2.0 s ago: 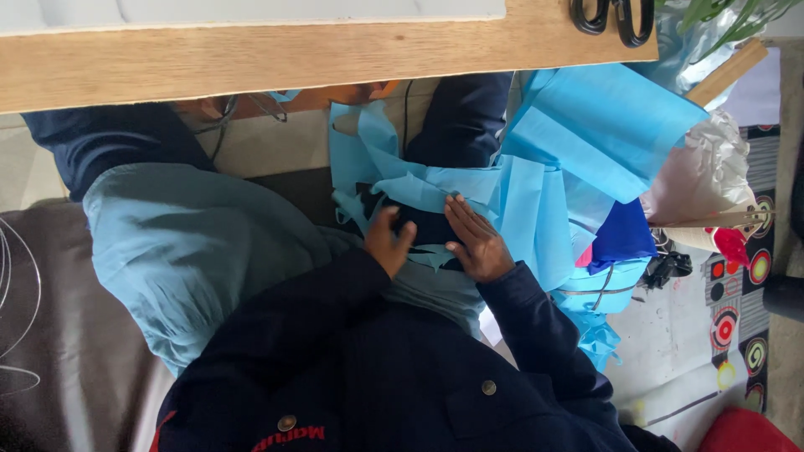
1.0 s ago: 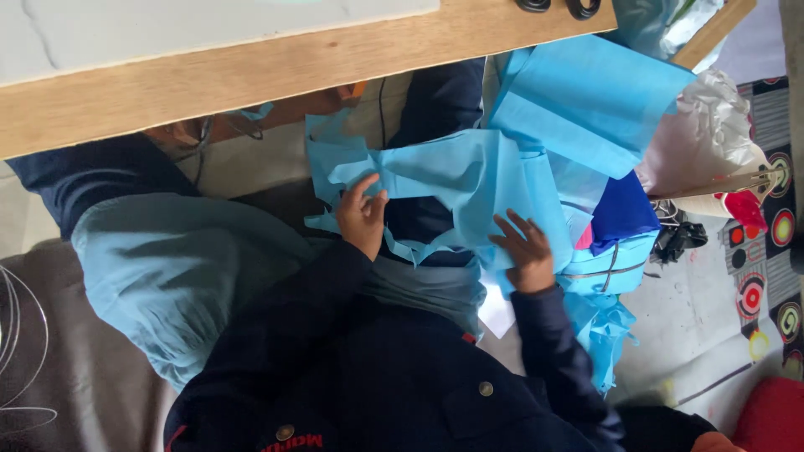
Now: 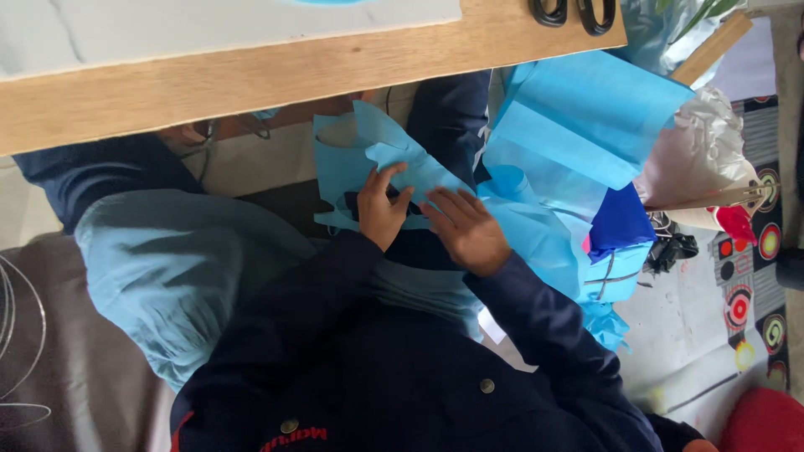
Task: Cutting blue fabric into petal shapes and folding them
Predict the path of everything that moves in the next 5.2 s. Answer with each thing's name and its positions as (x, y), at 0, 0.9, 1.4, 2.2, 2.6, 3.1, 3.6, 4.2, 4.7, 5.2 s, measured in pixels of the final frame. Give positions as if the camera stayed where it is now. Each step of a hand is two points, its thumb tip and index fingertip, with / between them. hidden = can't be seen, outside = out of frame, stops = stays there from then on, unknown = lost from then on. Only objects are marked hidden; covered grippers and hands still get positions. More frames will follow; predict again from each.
light blue fabric sheet with cutouts: (462, 201) (463, 208) (464, 210) (464, 209) (465, 212) (465, 210) (466, 211) (474, 215) (500, 207) (440, 196)
light blue fabric petal: (329, 3) (329, 3) (329, 3) (329, 3) (329, 3) (329, 3) (329, 3) (329, 3) (329, 3) outside
left hand: (408, 186)/(403, 166) (401, 194)/(395, 174) (376, 181)/(374, 179) (414, 204)/(381, 168) (407, 197)/(359, 169) (370, 183)/(334, 166) (403, 200)/(402, 197) (419, 196)/(412, 177) (405, 186)/(406, 173) (411, 193)/(405, 172)
right hand: (426, 225)/(418, 205) (422, 234)/(412, 209) (437, 259)/(429, 234) (437, 260)/(428, 232) (435, 261)/(426, 234) (436, 260)/(426, 235) (438, 259)/(427, 232) (460, 271)/(441, 253) (397, 192)/(391, 155) (338, 40)/(351, 2)

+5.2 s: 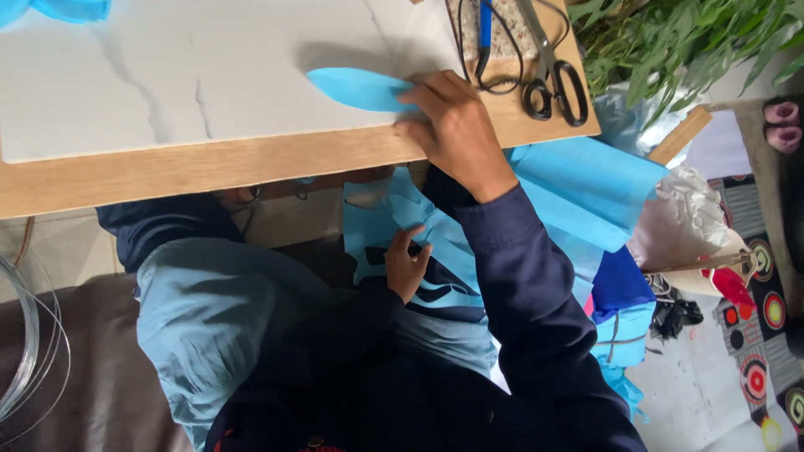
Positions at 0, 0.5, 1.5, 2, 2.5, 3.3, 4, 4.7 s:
light blue fabric sheet with cutouts: (455, 249) (500, 257) (483, 249) stops
light blue fabric petal: (367, 89) (428, 240) (422, 230) (422, 230) (422, 228) (424, 228) (426, 228) (435, 230)
left hand: (430, 244)/(424, 227) (421, 242)/(419, 225) (409, 226)/(384, 216) (407, 222)/(392, 230) (404, 219)/(391, 226) (416, 230)/(399, 214) (420, 238)/(399, 216) (430, 245)/(416, 226)
right hand: (390, 125)/(402, 101) (451, 263)/(451, 241) (439, 250)/(444, 245) (439, 248)/(447, 244) (437, 248)/(447, 243) (443, 246)/(452, 243) (440, 254)/(451, 247) (445, 260)/(450, 261)

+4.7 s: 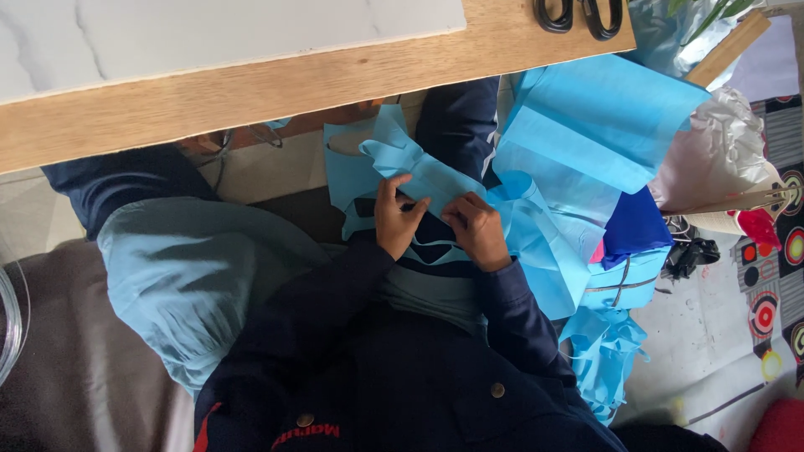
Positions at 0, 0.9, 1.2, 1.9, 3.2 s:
light blue fabric sheet with cutouts: (482, 198) (482, 209) (487, 203) (503, 184) (487, 197)
light blue fabric petal: (430, 180) (435, 185) (438, 183) (463, 166) (448, 168)
black-handled scissors: (578, 11) (578, 11) (578, 11) (578, 11) outside
left hand: (423, 197)/(407, 175) (431, 202)/(431, 190) (442, 202)/(431, 185) (456, 180)/(442, 161) (454, 188)/(439, 166)
right hand: (441, 213)/(447, 214) (460, 227)/(445, 224) (462, 228)/(447, 223) (498, 202)/(489, 200) (585, 21)/outside

